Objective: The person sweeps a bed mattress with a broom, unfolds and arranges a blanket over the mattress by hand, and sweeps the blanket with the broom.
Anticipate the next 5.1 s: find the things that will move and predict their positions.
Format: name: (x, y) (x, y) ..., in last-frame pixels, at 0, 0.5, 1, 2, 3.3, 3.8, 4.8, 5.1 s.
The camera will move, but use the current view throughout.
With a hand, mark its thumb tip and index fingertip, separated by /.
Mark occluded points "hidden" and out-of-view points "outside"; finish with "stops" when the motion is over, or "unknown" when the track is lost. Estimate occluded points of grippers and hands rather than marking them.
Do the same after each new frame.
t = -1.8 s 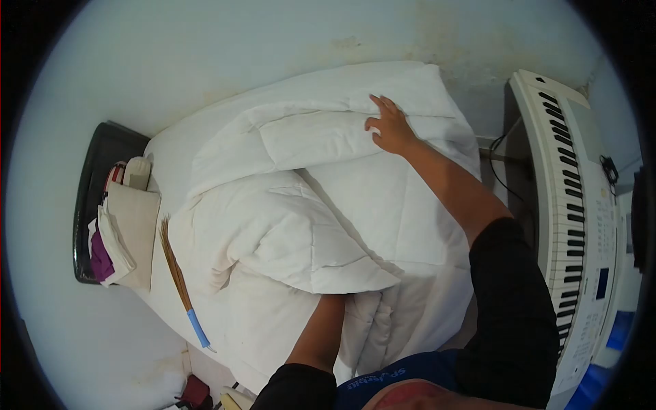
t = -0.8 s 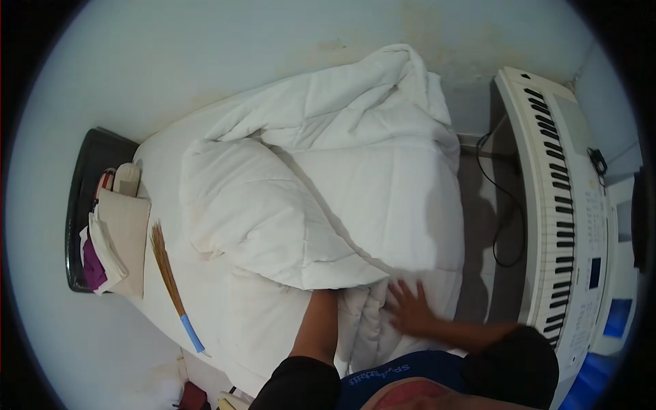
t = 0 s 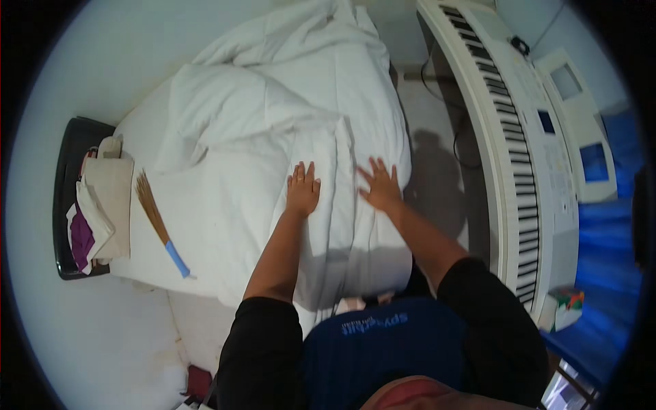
white quilted blanket: (292, 138) (299, 162) (329, 164) (300, 168) (285, 136) stops
left hand: (316, 183)/(307, 166) (322, 311)/(308, 293) (310, 304)/(301, 291) (370, 319)/(378, 305) (376, 250)/(372, 239) (364, 248)/(361, 240) (358, 254)/(359, 256) (355, 257)/(349, 259)
right hand: (359, 195)/(361, 171) (391, 282)/(408, 262) (480, 277)/(494, 264) (423, 286)/(424, 285) (443, 184)/(437, 179) (402, 174)/(381, 157) (359, 104)/(336, 76) (358, 106)/(335, 78)

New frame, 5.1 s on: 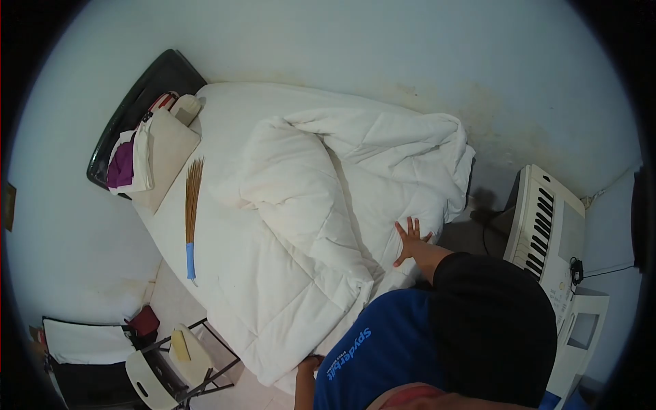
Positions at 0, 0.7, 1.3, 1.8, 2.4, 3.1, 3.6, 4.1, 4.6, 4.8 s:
white quilted blanket: (333, 225) (351, 202) (367, 196) (357, 200) (309, 261) (381, 176) (374, 198) (356, 193) (366, 183) (361, 191)
left hand: (320, 353)/(316, 351) (345, 199)/(343, 196) (365, 129)/(363, 109) (356, 157)/(347, 146) (125, 253)/(116, 242) (354, 65)/(346, 62) (405, 127)/(402, 113) (404, 198)/(401, 185) (435, 195)/(431, 192) (430, 204)/(426, 202)
right hand: (396, 267)/(398, 223) (456, 195)/(456, 183) (477, 182)/(475, 174) (483, 178)/(483, 173) (546, 229)/(540, 219) (497, 131)/(501, 134) (491, 150)/(497, 157) (454, 174)/(455, 184) (490, 165)/(491, 169) (481, 181)/(484, 182)

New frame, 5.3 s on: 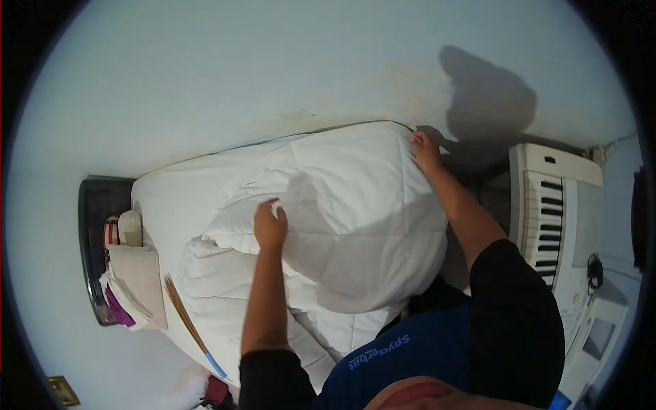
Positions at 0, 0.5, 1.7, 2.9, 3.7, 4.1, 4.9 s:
white quilted blanket: (323, 231) (326, 234) (314, 256) stops
left hand: (280, 209)/(278, 200) (252, 182)/(242, 174) (315, 390)/(302, 380) (328, 386)/(305, 401) (328, 384)/(317, 381) (331, 385)/(326, 377) outside
right hand: (412, 140)/(416, 135) (408, 141)/(410, 140) (354, 299)/(345, 271) (361, 346)/(335, 312) (363, 380)/(349, 374) (358, 396)/(360, 372) outside

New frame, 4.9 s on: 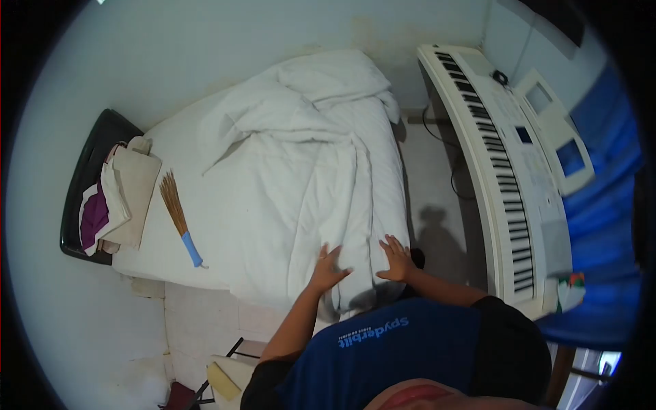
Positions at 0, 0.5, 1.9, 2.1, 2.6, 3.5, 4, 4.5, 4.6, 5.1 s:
white quilted blanket: (313, 169) (311, 177) (322, 198) (318, 191) (323, 195) (323, 191) (313, 179) stops
left hand: (342, 265)/(333, 247) (318, 294)/(315, 280) (271, 292)/(252, 282) (257, 275)/(237, 272) (242, 272)/(242, 269) (267, 293)/(249, 284) (283, 333)/(263, 321) (284, 362)/(270, 351) (276, 364)/(261, 353) (206, 364)/(197, 357)
right hand: (382, 268)/(382, 243) (385, 277)/(384, 273) (403, 287)/(415, 273) (401, 282)/(409, 271) (424, 277)/(429, 274) (403, 315)/(407, 307) (408, 313)/(405, 310) (372, 308)/(368, 304) (360, 316)/(356, 312) (236, 320)/(233, 317)

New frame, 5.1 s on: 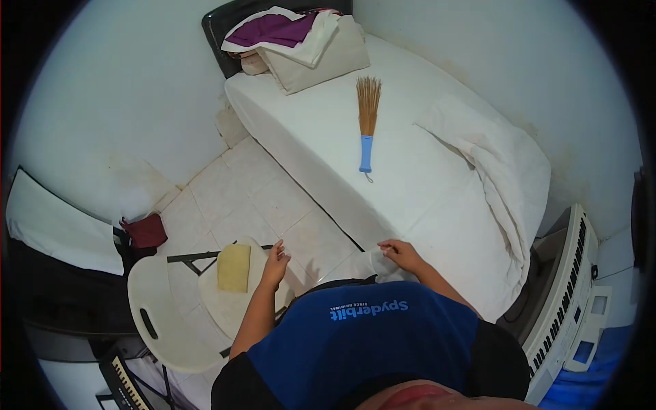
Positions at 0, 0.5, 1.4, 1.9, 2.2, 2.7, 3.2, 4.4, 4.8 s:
white quilted blanket: (477, 210) (477, 210) (477, 210) (477, 210) (477, 210) (477, 210) (477, 210) (487, 186) (456, 144)
stick broom with blue handle: (367, 125) (367, 125) (348, 69) (291, 8) (288, 15) (293, 14) stops
left hand: (290, 256)/(282, 240) (266, 219)/(263, 211) (334, 103)/(337, 100) (280, 24)/(282, 24) (279, 12)/(278, 6) (348, 88)/(362, 87) (420, 158)/(434, 158) (472, 100)/(472, 89) (419, 61)/(422, 58)
right hand: (387, 252)/(383, 246) (368, 200)/(370, 189) (331, 112)/(344, 92) (326, 105)/(330, 100) (326, 112)/(328, 102) (382, 148)/(391, 140) (461, 253)/(479, 255) (446, 262)/(453, 265) (382, 126)/(392, 126)

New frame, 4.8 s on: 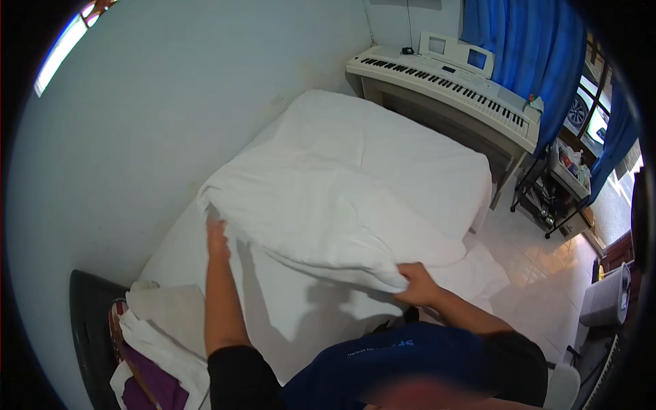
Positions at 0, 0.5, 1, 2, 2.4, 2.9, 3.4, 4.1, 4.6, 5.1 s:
white quilted blanket: (354, 195) (336, 260) (334, 235) (340, 201) (370, 190) (382, 201) (336, 205) (334, 211) (334, 211) (313, 218)
left hand: (222, 223)/(214, 218) (290, 338)/(295, 332) (279, 321)/(285, 314) (236, 181)/(243, 180) (366, 217)/(380, 211) (351, 223)/(359, 200) (210, 223)/(205, 224) (256, 278)/(243, 272) (244, 242)/(232, 234) (232, 237)/(223, 232)
right hand: (389, 292)/(386, 280) (334, 360)/(322, 351) (352, 310)/(351, 299) (333, 251)/(331, 237) (326, 248)/(328, 234) (330, 250)/(334, 237) (332, 250)/(327, 235) (329, 249)/(324, 234) (252, 165)/(253, 166) (263, 158)/(266, 148)

